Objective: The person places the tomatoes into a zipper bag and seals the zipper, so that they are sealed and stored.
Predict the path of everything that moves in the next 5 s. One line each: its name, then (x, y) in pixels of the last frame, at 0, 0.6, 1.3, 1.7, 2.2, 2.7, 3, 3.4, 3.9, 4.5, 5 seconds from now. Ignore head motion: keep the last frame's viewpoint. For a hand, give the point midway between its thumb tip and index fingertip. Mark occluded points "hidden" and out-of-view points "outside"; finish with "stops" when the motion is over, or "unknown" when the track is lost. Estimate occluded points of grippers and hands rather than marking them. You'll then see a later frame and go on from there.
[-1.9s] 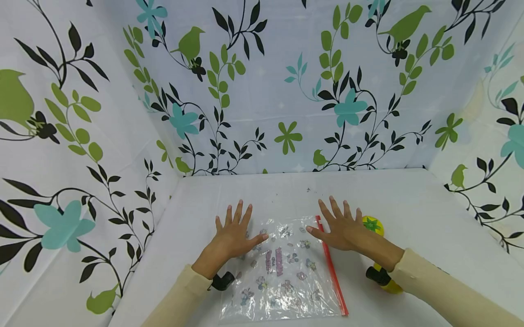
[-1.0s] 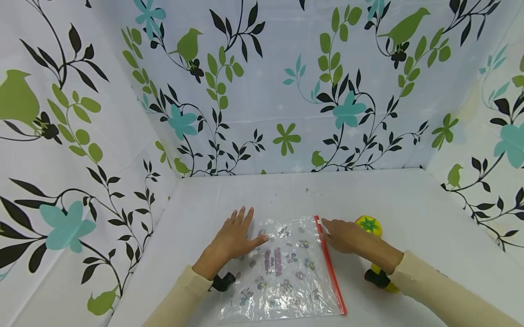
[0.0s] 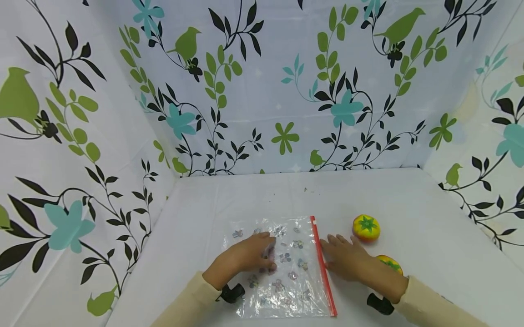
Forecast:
clear zipper bag with red seal: (277, 267) (274, 265) (266, 266) (265, 264) (268, 263) (268, 264) (268, 263) stops
right hand: (319, 255) (312, 256) (307, 265) (306, 263) (306, 261) (305, 260) (305, 257) (310, 242) (348, 230) (380, 243) (389, 263)

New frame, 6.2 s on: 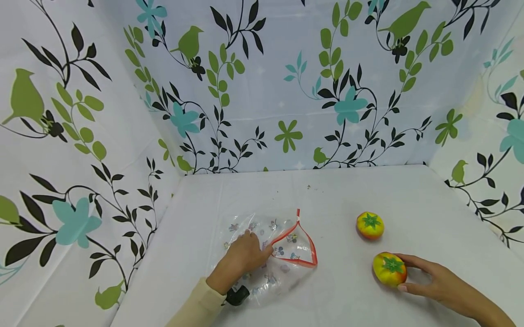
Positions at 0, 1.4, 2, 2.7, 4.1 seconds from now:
yellow-red tomato with green stem: (390, 269) (348, 250) (321, 246) (305, 246) (299, 245)
right hand: (391, 268) (348, 248) (322, 245) (306, 245) (299, 245)

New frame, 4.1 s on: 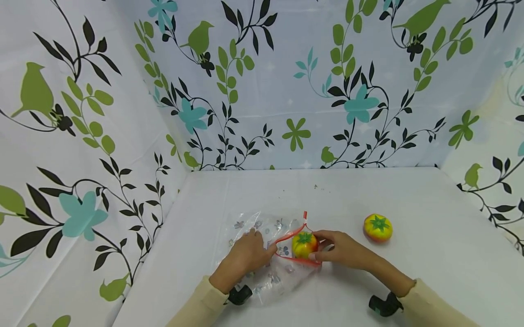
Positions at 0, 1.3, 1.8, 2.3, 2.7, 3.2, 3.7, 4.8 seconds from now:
yellow-red tomato with green stem: (305, 245) (293, 238) (290, 237) (287, 229) (289, 231) (288, 233) (285, 228) (289, 230)
right hand: (305, 245) (298, 246) (294, 250) (294, 243) (296, 245) (293, 248) (292, 246) (305, 238)

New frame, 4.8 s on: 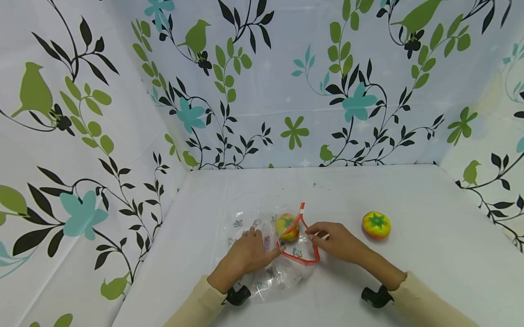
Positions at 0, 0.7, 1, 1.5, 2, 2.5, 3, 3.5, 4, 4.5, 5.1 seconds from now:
yellow-red tomato with green stem: (376, 225) (376, 225) (376, 225) (376, 225) (376, 225) (375, 225) (375, 225) (358, 226) (333, 232) (313, 241) (303, 250)
right hand: (303, 236) (345, 204) (362, 203) (378, 213) (378, 223) (375, 225) (375, 225) (358, 225) (333, 234) (313, 242) (305, 247)

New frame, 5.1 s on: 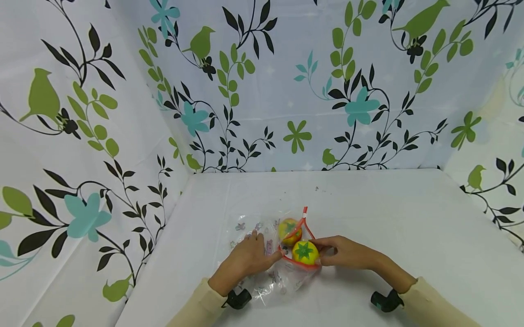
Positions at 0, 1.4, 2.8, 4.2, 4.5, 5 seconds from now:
clear zipper bag with red seal: (270, 258) (272, 258) (265, 268) (266, 267) (268, 267) (280, 258)
yellow-red tomato with green stem: (290, 232) (290, 232) (280, 230) (270, 226) stops
yellow-red tomato with green stem: (305, 253) (296, 257) (300, 250) (297, 237) (294, 251) (299, 237)
left hand: (268, 244) (265, 238) (274, 207) (256, 201) (255, 201) (246, 199)
right hand: (308, 251) (308, 249) (307, 271) (305, 266) (306, 265) (327, 237)

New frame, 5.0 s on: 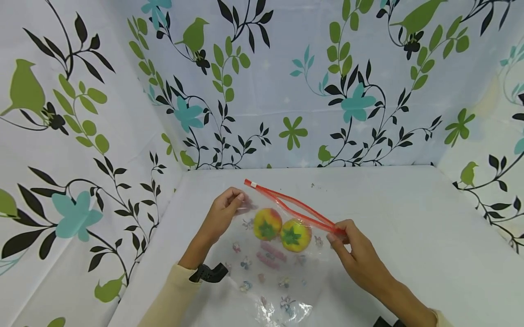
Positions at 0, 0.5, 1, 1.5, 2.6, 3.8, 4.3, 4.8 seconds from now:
clear zipper bag with red seal: (277, 256) (286, 249) (293, 262) (298, 267) (300, 269) (302, 270) (299, 269) (296, 268)
yellow-red tomato with green stem: (267, 224) (275, 222) (278, 258) (282, 270) (283, 269) (285, 271) (283, 271) (278, 269)
yellow-red tomato with green stem: (296, 235) (306, 226) (309, 267) (314, 272) (315, 272) (316, 273) (314, 268) (309, 264)
left hand: (241, 197) (241, 203) (243, 216) (248, 220) (253, 212) (254, 213) (247, 214) (242, 214)
right hand: (324, 235) (335, 206) (336, 217) (334, 215) (309, 216) (258, 214) (281, 215) (316, 212)

